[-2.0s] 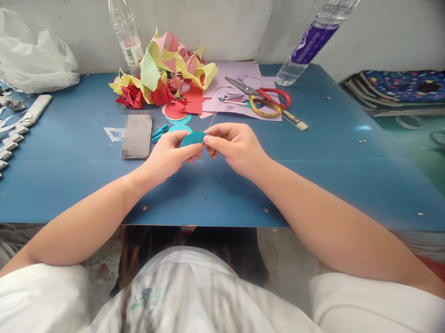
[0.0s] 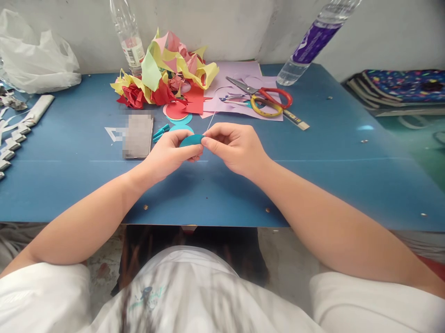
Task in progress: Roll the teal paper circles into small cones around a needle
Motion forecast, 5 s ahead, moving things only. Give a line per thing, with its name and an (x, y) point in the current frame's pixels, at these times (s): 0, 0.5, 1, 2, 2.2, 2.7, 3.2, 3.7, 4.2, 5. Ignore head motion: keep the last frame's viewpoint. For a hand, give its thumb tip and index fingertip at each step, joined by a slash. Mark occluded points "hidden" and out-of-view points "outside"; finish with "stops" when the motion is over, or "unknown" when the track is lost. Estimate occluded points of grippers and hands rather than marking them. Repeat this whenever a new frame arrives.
long thin metal needle: (209, 127) (210, 128) (214, 127) (218, 128) (216, 128) (213, 128) (215, 129) (212, 131) (206, 139) (208, 139)
left hand: (207, 153)/(197, 152) (210, 150)/(198, 151) (211, 155)/(199, 154) (208, 151)/(194, 157) (206, 151)/(192, 158) (216, 148)/(196, 155) (214, 150)/(195, 156) (207, 150)/(194, 157) (206, 151)/(200, 156) (211, 155)/(192, 161)
right hand: (196, 146)/(201, 145) (197, 132)/(208, 148) (198, 147)/(207, 145) (198, 149)/(214, 149) (200, 150)/(212, 149) (197, 148)/(207, 144) (193, 145)/(208, 144) (194, 152)/(210, 146) (195, 144)/(205, 145) (190, 140)/(208, 147)

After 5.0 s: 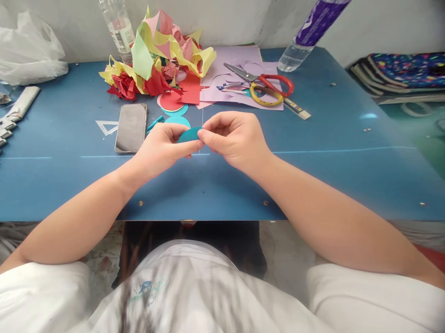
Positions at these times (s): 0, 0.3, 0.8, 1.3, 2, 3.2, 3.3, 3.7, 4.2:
long thin metal needle: (202, 130) (200, 130) (201, 130) (205, 121) (204, 122) (199, 131) (199, 130) (198, 131) (200, 127)
left hand: (206, 147)/(187, 154) (200, 148)/(188, 155) (202, 148)/(193, 153) (199, 147)/(181, 152) (196, 148)/(178, 151) (197, 143)/(192, 149) (199, 147)/(190, 150) (198, 149)/(188, 153) (206, 147)/(190, 153)
right hand: (183, 132)/(203, 139) (181, 141)/(202, 141) (190, 141)/(202, 139) (184, 138)/(202, 138) (182, 138)/(200, 140) (183, 140)/(199, 141) (183, 139)/(200, 140) (185, 142)/(197, 141) (187, 137)/(202, 138)

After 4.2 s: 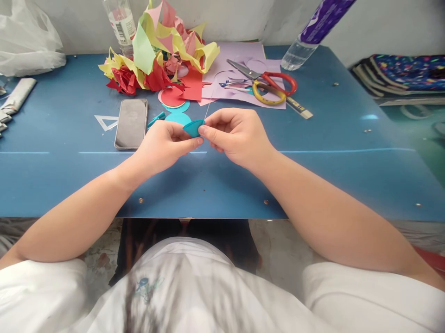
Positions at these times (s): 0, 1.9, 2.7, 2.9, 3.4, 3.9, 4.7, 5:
long thin metal needle: (203, 123) (214, 133) (208, 126) (210, 129) (208, 132) (212, 131) (210, 130) (211, 119)
right hand: (189, 134)/(204, 135) (204, 126)/(205, 125) (203, 131)/(200, 136) (202, 126)/(202, 129) (190, 142)/(198, 134) (197, 130)/(205, 133) (206, 128)/(205, 133) (198, 123)/(204, 120)

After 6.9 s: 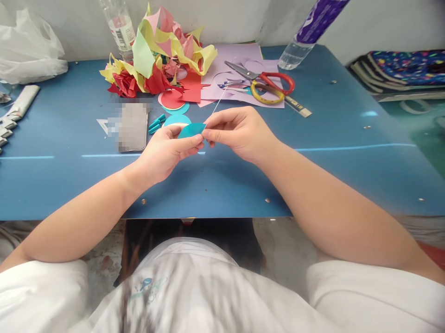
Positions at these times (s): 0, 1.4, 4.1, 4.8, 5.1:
long thin metal needle: (211, 115) (209, 115) (209, 116) (200, 139) (199, 139)
left hand: (220, 140)/(200, 135) (213, 142)/(199, 148) (208, 142)/(195, 147) (211, 129)/(199, 142) (217, 133)/(198, 143)

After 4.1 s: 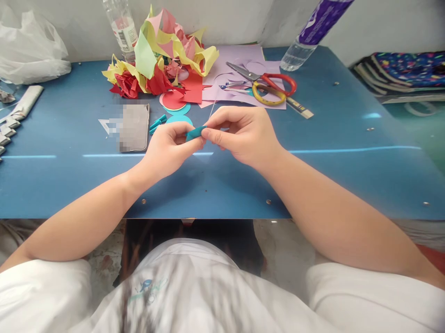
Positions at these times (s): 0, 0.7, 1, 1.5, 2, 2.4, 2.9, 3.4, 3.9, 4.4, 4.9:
long thin metal needle: (209, 117) (201, 140) (200, 140) (203, 142) hidden hidden hidden hidden hidden hidden hidden
left hand: (208, 142)/(195, 148) (212, 130)/(200, 143) (217, 134)/(199, 144) (214, 141)/(199, 145) (202, 150)/(196, 152) (199, 149)/(194, 154) (199, 150)/(196, 152) (198, 149)/(194, 151) (198, 150)/(195, 147) (202, 146)/(197, 148) unknown
right hand: (190, 136)/(205, 135) (192, 132)/(206, 134) (190, 133)/(207, 134) (190, 137)/(207, 136) (185, 149)/(205, 144) (196, 146)/(200, 143) (190, 148)/(206, 143) (192, 146)/(204, 143) (191, 144)/(206, 140) (191, 144)/(209, 138) (190, 149)/(208, 143)

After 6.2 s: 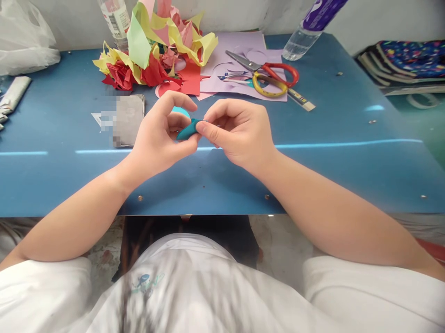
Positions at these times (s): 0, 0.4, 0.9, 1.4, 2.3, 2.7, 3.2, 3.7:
teal paper circle: (188, 130) (189, 124) (191, 121) (193, 120) (195, 126) (193, 125) (193, 127) (189, 120)
left hand: (201, 144)/(190, 119) (212, 133)/(184, 127) (210, 129)/(182, 125) (207, 131)/(186, 126) (201, 138)/(191, 133) (198, 137)/(192, 130) (206, 140)/(195, 124) (204, 134)/(189, 119)
right hand: (182, 130)/(205, 131) (183, 121)/(206, 125) (184, 126)/(202, 126) (186, 131)/(204, 126) (189, 140)/(205, 130) (188, 138)/(204, 129) (198, 122)/(205, 121) (193, 145)/(203, 134)

